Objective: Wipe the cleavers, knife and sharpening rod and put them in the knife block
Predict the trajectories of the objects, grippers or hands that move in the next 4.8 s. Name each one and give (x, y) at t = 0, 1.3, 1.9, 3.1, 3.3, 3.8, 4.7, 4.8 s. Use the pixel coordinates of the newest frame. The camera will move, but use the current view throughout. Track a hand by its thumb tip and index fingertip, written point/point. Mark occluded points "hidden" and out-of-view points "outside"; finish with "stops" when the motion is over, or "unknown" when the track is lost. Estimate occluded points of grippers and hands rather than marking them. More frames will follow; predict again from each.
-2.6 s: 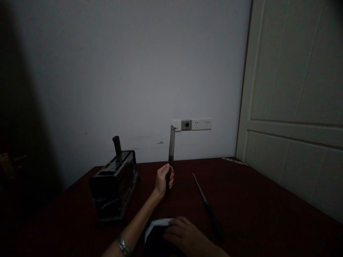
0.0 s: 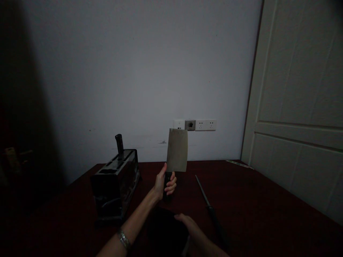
steel cleaver with black handle: (176, 157) (178, 160) (180, 161) (181, 160) (183, 161) (182, 158) stops
black and white wiping cloth: (167, 230) (181, 146) (181, 144) (181, 151) (186, 136) (179, 165) (179, 157) (178, 161)
left hand: (166, 164)/(170, 180) (169, 164)/(172, 180) (170, 165)/(174, 182) (170, 166)/(174, 183) (171, 166)/(174, 185) (171, 169)/(173, 184) (169, 165)/(174, 182) (169, 165)/(174, 181)
right hand: (174, 214)/(168, 221) (186, 159)/(174, 150) (186, 160)/(174, 152) (187, 166)/(175, 156) (189, 151)/(179, 141) (185, 184)/(172, 171) (183, 173)/(172, 161) (182, 175)/(172, 164)

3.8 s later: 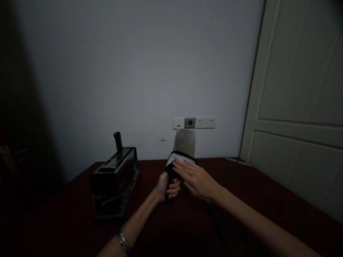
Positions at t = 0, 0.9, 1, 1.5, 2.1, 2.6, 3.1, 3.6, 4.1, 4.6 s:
black and white wiping cloth: (180, 163) (180, 155) (179, 159) (181, 138) (184, 133) (182, 139) (180, 148) (181, 152) (183, 161) (201, 189)
left hand: (171, 167)/(173, 182) (169, 163)/(175, 180) (169, 163)/(174, 179) (171, 162)/(175, 180) (171, 161)/(176, 180) (173, 163)/(177, 182) (172, 163)/(177, 182) (174, 165)/(178, 183) (172, 163)/(178, 181) (171, 161)/(180, 175)
right hand: (186, 182)/(173, 170) (183, 171)/(173, 160) (182, 173)/(172, 162) (183, 151)/(176, 141) (186, 143)/(178, 136) (183, 148)/(177, 144) (180, 152)/(176, 150) (180, 156)/(176, 154) (184, 168)/(178, 163) (203, 187)/(201, 186)

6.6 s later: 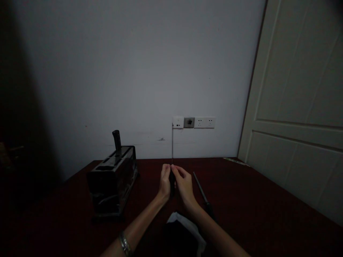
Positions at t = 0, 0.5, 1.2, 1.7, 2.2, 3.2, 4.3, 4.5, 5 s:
steel cleaver with black handle: (173, 153) (172, 153) (184, 144) (183, 142) (180, 143) (179, 144) (174, 152) (174, 152) (177, 148)
black and white wiping cloth: (183, 234) (183, 234) (183, 234) (183, 234) (192, 236) (178, 202) (171, 131) (171, 131) (176, 149)
left hand: (170, 166)/(171, 171) (169, 166)/(171, 171) (166, 167)/(171, 172) (167, 168)/(172, 177) (188, 219)/(190, 228) (171, 203)/(174, 207) (172, 134)/(176, 131) (174, 139)/(179, 135) (176, 161)/(182, 156)
right hand: (172, 167)/(170, 168) (172, 166)/(168, 166) (183, 157)/(179, 159) (189, 153)/(183, 158) (189, 153)/(183, 160) (189, 154)/(183, 163) (183, 156)/(178, 167) (183, 157)/(179, 168) (185, 157)/(182, 166)

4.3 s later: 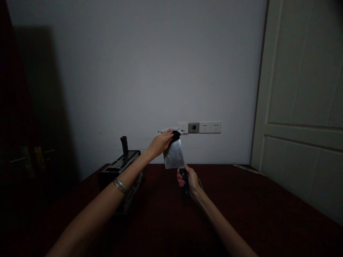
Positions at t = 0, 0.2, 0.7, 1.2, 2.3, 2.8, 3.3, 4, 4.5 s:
steel cleaver with black handle: (175, 156) (175, 157) (177, 153) hidden (178, 152) (176, 155) (180, 152) (181, 144) (179, 141)
black and white wiping cloth: (171, 136) (172, 137) (176, 154) (179, 159) (172, 140) (174, 134) (157, 143) (170, 153) (174, 156)
left hand: (173, 139)/(177, 136) (175, 145)/(179, 140) (176, 166)/(182, 160) (178, 174)/(186, 167) (173, 153)/(179, 145) (175, 136)/(179, 133) (150, 138)/(154, 142) (164, 150)/(166, 152) (171, 153)/(174, 157)

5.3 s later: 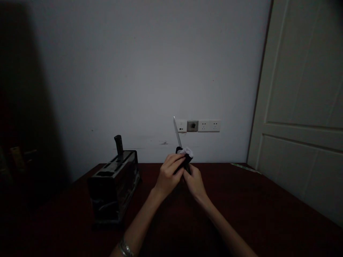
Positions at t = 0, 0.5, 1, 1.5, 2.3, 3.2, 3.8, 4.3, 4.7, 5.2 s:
black and white wiping cloth: (185, 156) (184, 157) (183, 156) (181, 155) (187, 161) (187, 163) (188, 162) (152, 152) (155, 158) (154, 155)
left hand: (182, 166)/(187, 159) (181, 167)/(187, 159) (178, 163)/(185, 159) (179, 162)/(183, 158) (183, 169)/(190, 163) (182, 169)/(190, 164) (183, 169)/(191, 163) (147, 145)/(148, 146) (152, 153)/(154, 151) (154, 152)/(156, 148)
right hand: (181, 167)/(180, 170) (182, 169)/(179, 168) (181, 168)/(181, 171) (184, 170)/(187, 172) (184, 175)/(188, 174) (182, 177)/(185, 176) (184, 176)/(188, 175) (188, 174)/(191, 173) (190, 173)/(193, 172) (191, 165)/(190, 166)

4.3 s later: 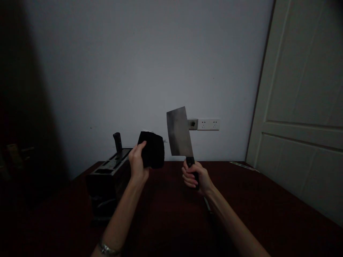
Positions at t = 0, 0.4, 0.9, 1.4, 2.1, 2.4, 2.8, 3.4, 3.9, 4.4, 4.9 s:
black and white wiping cloth: (152, 149) (155, 156) (153, 152) (155, 154) (177, 158) (180, 159) (181, 161) (179, 164) (169, 156) (171, 156) (177, 158)
left hand: (146, 142)/(147, 144) (151, 151)/(153, 148) (153, 150)/(155, 146) (155, 150)/(153, 147) (174, 163)/(179, 157) (177, 164)/(183, 156) (178, 164)/(184, 158) (177, 166)/(183, 160) (168, 159)/(172, 152) (167, 158)/(173, 152) (170, 161)/(177, 156)
right hand: (187, 171)/(191, 171) (189, 170)/(192, 169) (190, 162)/(189, 163) (193, 154)/(189, 155) (189, 159)/(186, 164) (187, 160)/(184, 164) (187, 161)/(185, 166) (186, 160)/(183, 165) (186, 158)/(185, 159) (186, 161)/(179, 160) (178, 168)/(181, 172)

